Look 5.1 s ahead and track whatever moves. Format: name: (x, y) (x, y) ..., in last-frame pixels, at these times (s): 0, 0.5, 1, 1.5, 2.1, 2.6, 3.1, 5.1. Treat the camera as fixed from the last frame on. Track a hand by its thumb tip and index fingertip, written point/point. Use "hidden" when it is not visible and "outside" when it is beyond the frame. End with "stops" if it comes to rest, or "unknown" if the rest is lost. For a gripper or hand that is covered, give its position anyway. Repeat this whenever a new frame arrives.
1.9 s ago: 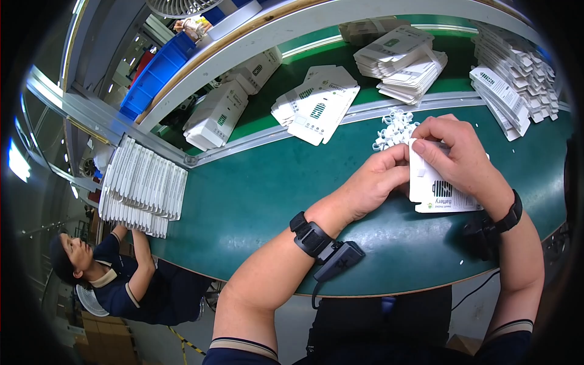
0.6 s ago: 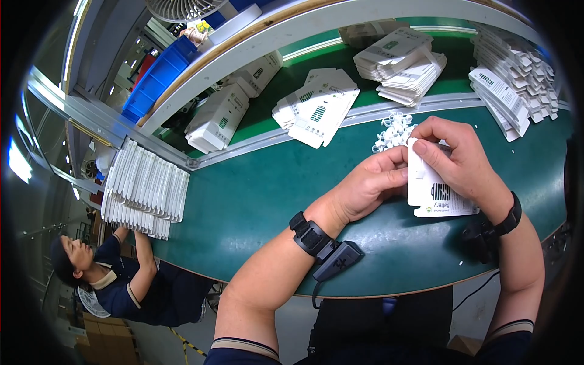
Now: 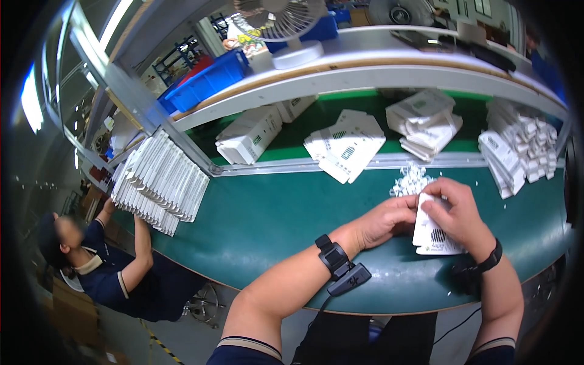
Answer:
flat white battery cartons: (438, 228) (440, 226) (441, 227) (444, 229) (447, 228) (445, 227) (445, 230) (421, 209)
left hand: (419, 215)/(434, 206) (421, 214)/(438, 208) (424, 215)/(439, 207) (428, 220)/(436, 217) (423, 224)/(430, 218) (420, 216)/(417, 214) (425, 227)/(433, 222) (393, 196)/(395, 176)
right hand: (425, 207)/(427, 196) (426, 208)/(429, 196) (428, 204)/(430, 195) (428, 201)/(430, 198) (428, 199)/(429, 197) (428, 201)/(433, 196) (427, 206)/(430, 200) (431, 179)/(437, 185)

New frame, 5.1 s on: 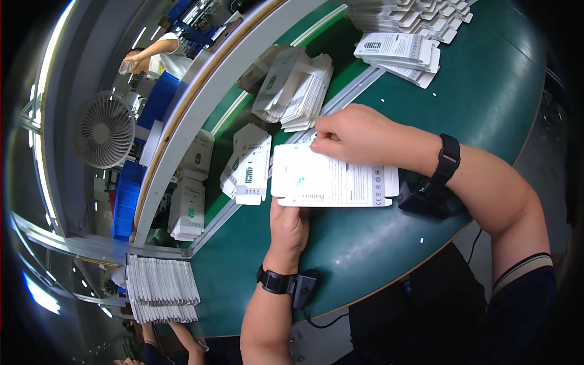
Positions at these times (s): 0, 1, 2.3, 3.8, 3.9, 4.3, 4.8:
flat white battery cartons: (335, 178) (334, 189) (311, 199) (310, 207) (310, 208) (306, 205) (313, 210)
left hand: (298, 189)/(292, 167) (288, 192)/(291, 175) (247, 197)/(280, 170) (246, 204)/(283, 156) (249, 203)/(283, 156) (228, 201)/(282, 155) (241, 202)/(304, 156)
right hand: (317, 147)/(333, 144) (315, 165)/(333, 160) (299, 156)/(289, 129) (321, 176)/(306, 151) (320, 177)/(306, 151) (316, 188)/(300, 155) (320, 185)/(313, 151)

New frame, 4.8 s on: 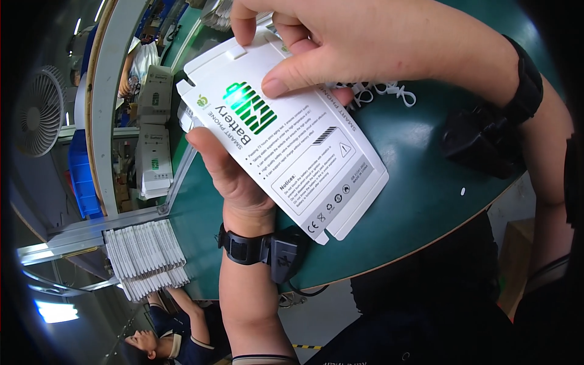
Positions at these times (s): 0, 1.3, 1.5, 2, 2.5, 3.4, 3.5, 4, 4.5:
flat white battery cartons: (285, 137) (296, 151) (296, 153) (290, 157) (288, 160) (289, 166) (289, 166) (296, 172) (297, 178)
left hand: (166, 142)/(268, 56) (166, 138)/(279, 56) (165, 139)/(284, 60) (169, 146)/(293, 66) (179, 143)/(293, 62) (169, 138)/(297, 64) (177, 134)/(286, 59) (175, 144)/(307, 68) (191, 156)/(294, 63)
right hand: (289, 86)/(274, 34) (286, 88)/(269, 48) (289, 93)/(276, 48) (280, 90)/(288, 51) (275, 87)/(287, 58) (277, 91)/(294, 70) (266, 101)/(290, 69) (263, 111)/(273, 68) (292, 112)/(288, 80)

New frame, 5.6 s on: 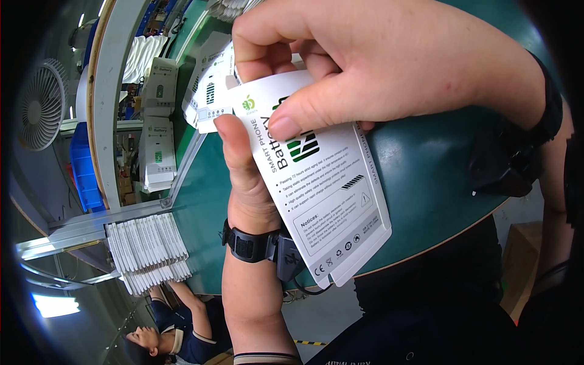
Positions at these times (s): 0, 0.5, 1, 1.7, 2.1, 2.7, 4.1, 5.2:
flat white battery cartons: (317, 172) (317, 172) (313, 179) (306, 154) (308, 150) (318, 157) (293, 78) (244, 74)
left hand: (193, 122)/(307, 72) (193, 122)/(327, 80) (214, 126)/(280, 83) (253, 102)/(302, 80) (251, 98)/(289, 66) (258, 104)/(278, 53) (256, 118)/(318, 93) (240, 109)/(272, 88)
right hand: (309, 118)/(304, 85) (306, 134)/(304, 91) (290, 137)/(275, 91) (312, 121)/(300, 87) (278, 86)/(289, 46) (289, 93)/(288, 79) (269, 3)/(299, 0) (275, 88)/(308, 71)

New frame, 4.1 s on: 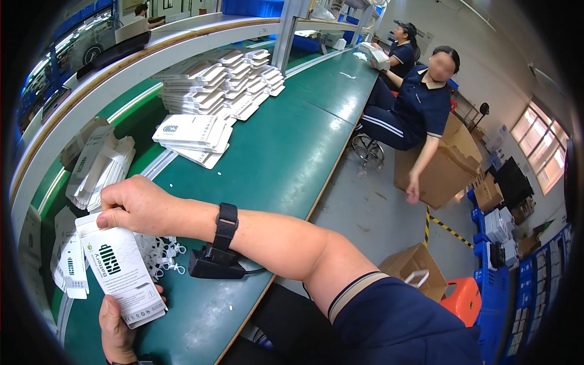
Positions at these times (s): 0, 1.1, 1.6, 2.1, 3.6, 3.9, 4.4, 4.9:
flat white battery cartons: (119, 269) (95, 263) (89, 255) (92, 257) (86, 273) stops
left hand: (107, 292)/(134, 274) (96, 285)/(109, 270) (103, 286)/(133, 281) (121, 290)/(139, 288) (106, 291)/(109, 268) (108, 292)/(114, 271) stops
right hand: (103, 223)/(116, 218) (112, 277)/(125, 263) (102, 266)/(124, 256) (102, 266)/(123, 257) (117, 291)/(142, 288) (118, 293)/(138, 286) (121, 295)/(140, 287) (120, 296)/(141, 289)

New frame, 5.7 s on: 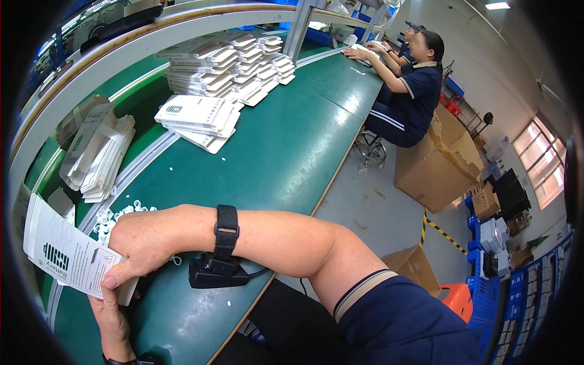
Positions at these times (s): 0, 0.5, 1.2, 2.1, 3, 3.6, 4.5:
flat white battery cartons: (78, 257) (87, 255) (96, 273) (115, 268) (128, 281) (124, 271) (102, 252)
left hand: (98, 280)/(103, 256) (114, 285)/(104, 256) (84, 287)/(102, 256) (119, 282)/(130, 262) (107, 274)/(118, 247) (134, 282)/(137, 255) (110, 272)/(123, 254)
right hand: (114, 288)/(126, 271) (106, 280)/(108, 259) (107, 282)/(125, 269) (98, 255)/(122, 255) (108, 269)/(128, 259) (95, 245)/(114, 251) (105, 264)/(119, 252)

